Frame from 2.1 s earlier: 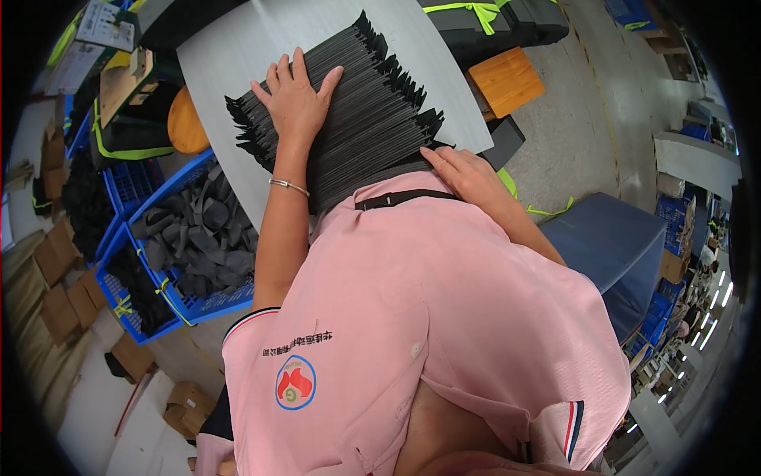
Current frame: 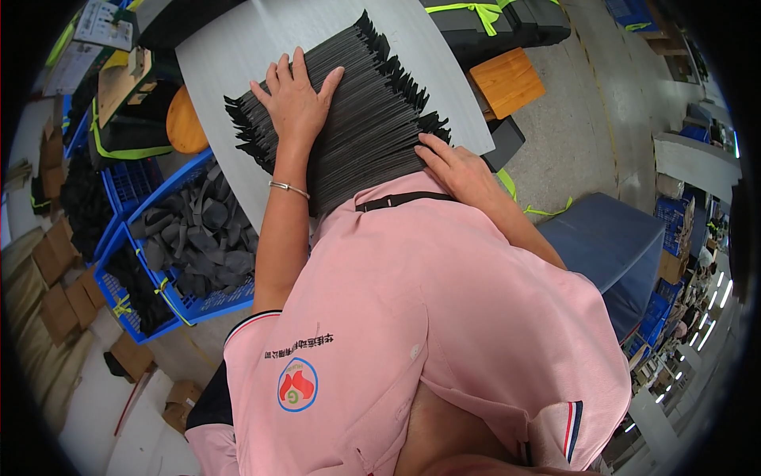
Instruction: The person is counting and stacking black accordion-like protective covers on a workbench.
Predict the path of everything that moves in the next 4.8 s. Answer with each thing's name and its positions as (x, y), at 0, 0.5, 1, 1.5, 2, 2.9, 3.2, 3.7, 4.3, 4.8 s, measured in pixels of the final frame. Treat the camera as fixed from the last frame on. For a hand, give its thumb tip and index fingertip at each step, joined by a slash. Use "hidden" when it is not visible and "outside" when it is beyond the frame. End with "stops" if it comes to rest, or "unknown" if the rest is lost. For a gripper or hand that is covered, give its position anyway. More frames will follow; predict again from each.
right hand: (432, 172)/(421, 151) (424, 172)/(412, 138) (425, 171)/(414, 143) (422, 171)/(411, 135) (416, 173)/(409, 129) (414, 171)/(407, 127) (414, 170)/(403, 115) (414, 169)/(405, 118) (401, 168)/(403, 111) (393, 149)/(401, 111)

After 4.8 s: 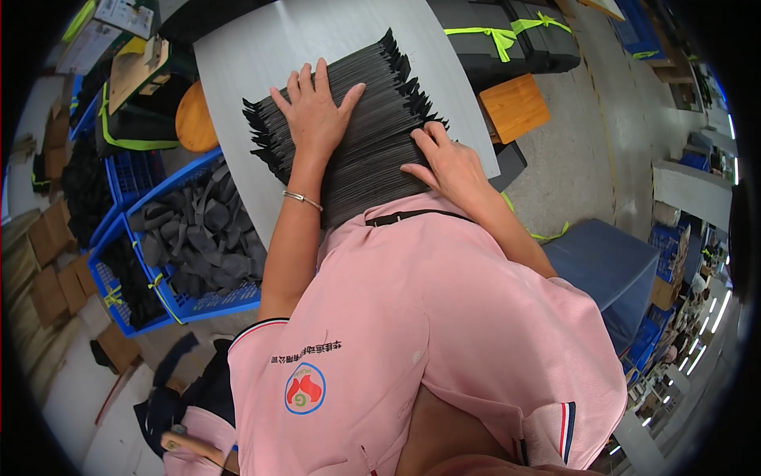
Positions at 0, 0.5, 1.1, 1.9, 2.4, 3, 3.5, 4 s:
right hand: (407, 171)/(417, 134) (407, 171)/(418, 140) (402, 161)/(416, 123) (401, 160)/(410, 124) (394, 159)/(407, 117) (395, 159)/(407, 121) (395, 159)/(405, 119) (384, 153)/(396, 107)

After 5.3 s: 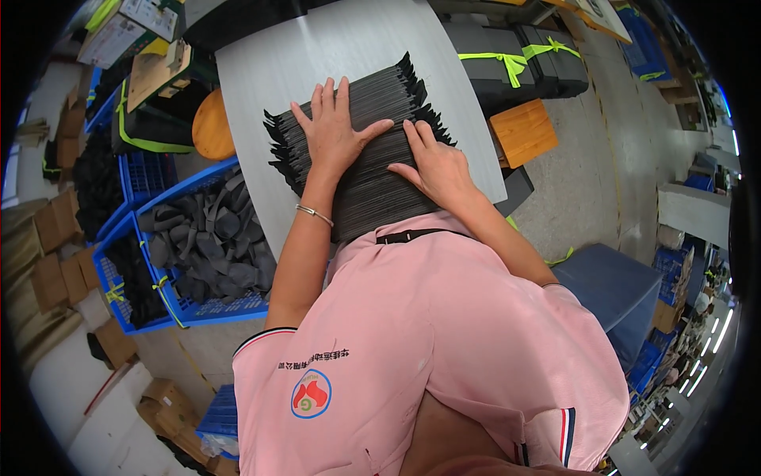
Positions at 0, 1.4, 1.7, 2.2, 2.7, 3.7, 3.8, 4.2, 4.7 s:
large stack of dark gray fabric panels: (369, 151) (366, 150) (367, 149) (366, 155) (360, 150) (364, 183) (360, 182) (361, 182) (386, 171)
thin stack of gray fabric panels: hidden hidden hidden hidden hidden (253, 206) (274, 223) (287, 229) (287, 229)
right hand: (392, 167)/(410, 123) (388, 159)/(403, 120) (388, 158)/(403, 120) (382, 154)/(403, 106) (385, 146)/(403, 109) (382, 149)/(400, 111) (383, 148)/(401, 110) (386, 144)/(401, 107) (468, 166)/(472, 148)

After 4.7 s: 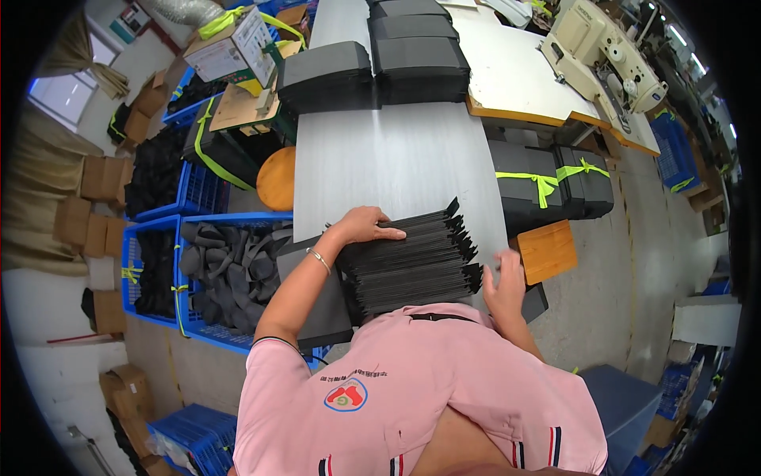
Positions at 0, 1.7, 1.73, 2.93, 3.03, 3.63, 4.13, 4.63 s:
large stack of dark gray fabric panels: (410, 262) (315, 102) (333, 95) (332, 102) stops
left hand: (403, 239)/(385, 227) (220, 342)/(250, 349) (221, 364)/(238, 370) (600, 382)/(581, 391) (597, 346)/(591, 353) (522, 315)/(514, 293) (517, 308)/(512, 289) (516, 295)/(510, 286)
right hand: (481, 274)/(489, 259) (328, 111)/(304, 95) (331, 107)/(308, 91) (495, 371)/(510, 365) (499, 375)/(511, 371) (506, 334)/(501, 334) (497, 320)/(487, 321) (507, 320)/(501, 316)

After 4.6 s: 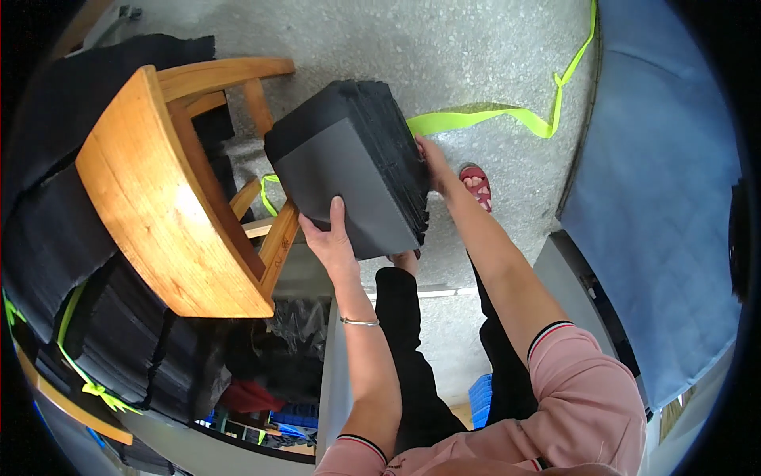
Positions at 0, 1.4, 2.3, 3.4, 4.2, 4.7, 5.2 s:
thick stack of black fabric panels: (350, 169) outside outside outside outside stops
left hand: (337, 198)/(316, 194) outside outside outside stops
right hand: (416, 132)/(405, 145) outside outside/(219, 475) outside outside outside outside

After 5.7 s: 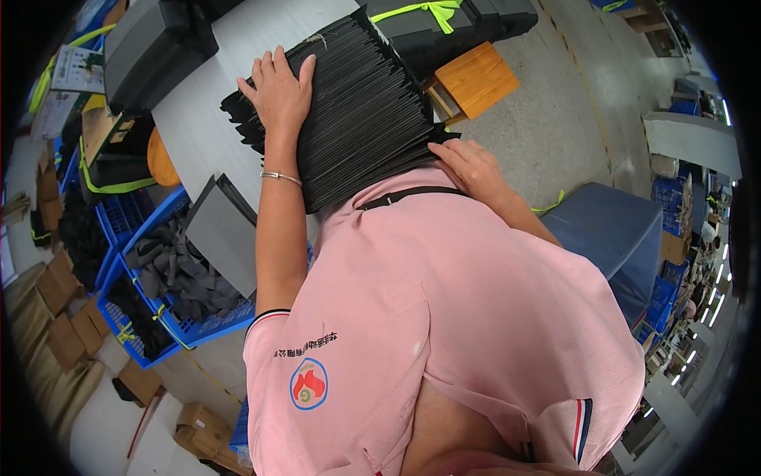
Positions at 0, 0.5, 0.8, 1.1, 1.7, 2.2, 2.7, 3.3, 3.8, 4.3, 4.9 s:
right hand: (441, 163)/(433, 146) (444, 165)/(440, 156) (440, 166)/(434, 150) (434, 171)/(421, 136) (431, 168)/(421, 141) (432, 164)/(429, 147) (428, 165)/(421, 132) (427, 167)/(417, 132) (428, 165)/(421, 139) (427, 166)/(417, 130) (426, 163)/(416, 127)

